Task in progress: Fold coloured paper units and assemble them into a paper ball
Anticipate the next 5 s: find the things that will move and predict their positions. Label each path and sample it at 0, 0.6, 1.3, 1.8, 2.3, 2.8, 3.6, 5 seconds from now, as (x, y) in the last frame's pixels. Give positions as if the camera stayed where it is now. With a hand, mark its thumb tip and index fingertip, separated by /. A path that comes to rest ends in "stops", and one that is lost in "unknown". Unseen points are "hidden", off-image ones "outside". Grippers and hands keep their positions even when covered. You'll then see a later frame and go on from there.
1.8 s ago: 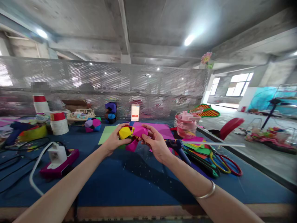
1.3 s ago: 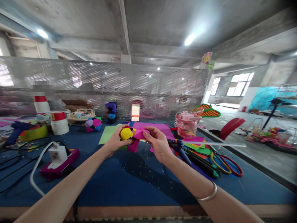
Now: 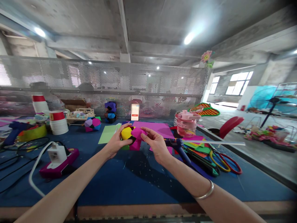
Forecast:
left hand: (134, 140)/(132, 125) (130, 130)/(133, 125) (133, 132)/(133, 124) (134, 133)/(133, 125) (130, 132)/(130, 123) (129, 130)/(131, 124) (129, 130)/(133, 125) unknown
right hand: (140, 133)/(141, 128) (139, 136)/(139, 128) (138, 135)/(138, 127) (137, 136)/(139, 126) (140, 137)/(136, 127) (139, 136)/(139, 129) (140, 136)/(140, 130) (138, 136)/(141, 135)

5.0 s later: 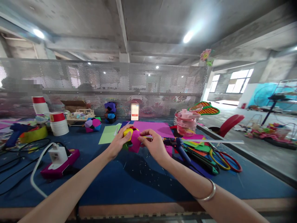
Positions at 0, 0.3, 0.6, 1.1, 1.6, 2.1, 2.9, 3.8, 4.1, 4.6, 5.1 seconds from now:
right hand: (137, 136)/(141, 135) (139, 133)/(142, 136) (138, 136)/(140, 130) (138, 138)/(138, 125) (137, 139)/(135, 126) (136, 142)/(135, 125) (135, 144)/(132, 130) (136, 145)/(137, 127) (137, 145)/(137, 127) (136, 145)/(137, 128) (136, 145)/(140, 124)

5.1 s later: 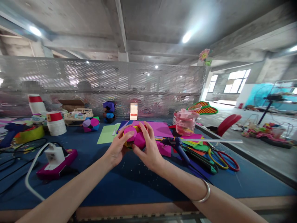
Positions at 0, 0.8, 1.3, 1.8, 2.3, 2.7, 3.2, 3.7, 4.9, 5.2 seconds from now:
right hand: (135, 145)/(139, 123) (131, 146)/(140, 125) (136, 140)/(142, 120) (139, 139)/(138, 124) (144, 132)/(138, 125) (146, 131)/(139, 127) (149, 131)/(140, 128) (148, 130)/(140, 128) (144, 133)/(140, 125) (145, 131)/(141, 123)

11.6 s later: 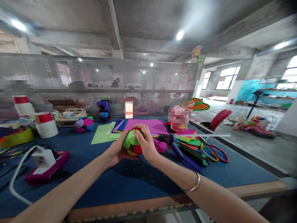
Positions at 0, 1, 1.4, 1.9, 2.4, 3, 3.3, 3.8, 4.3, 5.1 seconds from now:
multicoloured paper ball: (134, 142) (133, 139) (132, 135) (133, 136) (132, 138) (132, 138) (133, 137) (129, 138) (130, 135) (131, 137)
left hand: (130, 130)/(138, 137) (128, 129)/(132, 127) (129, 134)/(127, 124) (131, 132)/(130, 126) (126, 132)/(130, 129) (127, 134)/(126, 122) (126, 133)/(125, 122) (126, 127)/(131, 126) (134, 142)/(125, 118) (129, 134)/(127, 120)
right hand: (136, 131)/(133, 130) (140, 131)/(133, 123) (145, 126)/(143, 120) (144, 126)/(138, 122) unknown

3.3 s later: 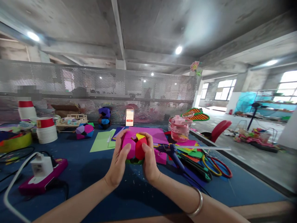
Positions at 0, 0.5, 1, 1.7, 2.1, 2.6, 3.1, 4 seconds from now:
left hand: (128, 142)/(127, 130) (128, 136)/(133, 134) (135, 152)/(127, 127) (130, 143)/(129, 129) (131, 144)/(130, 133) (129, 142)/(128, 132) (129, 145)/(129, 138) (129, 137)/(129, 136)
right hand: (143, 142)/(141, 135) (134, 157)/(134, 137) (142, 135)/(137, 131) (140, 138)/(138, 132) (139, 140)/(138, 135) (138, 140)/(137, 135) (136, 144)/(136, 137) (138, 138)/(134, 135)

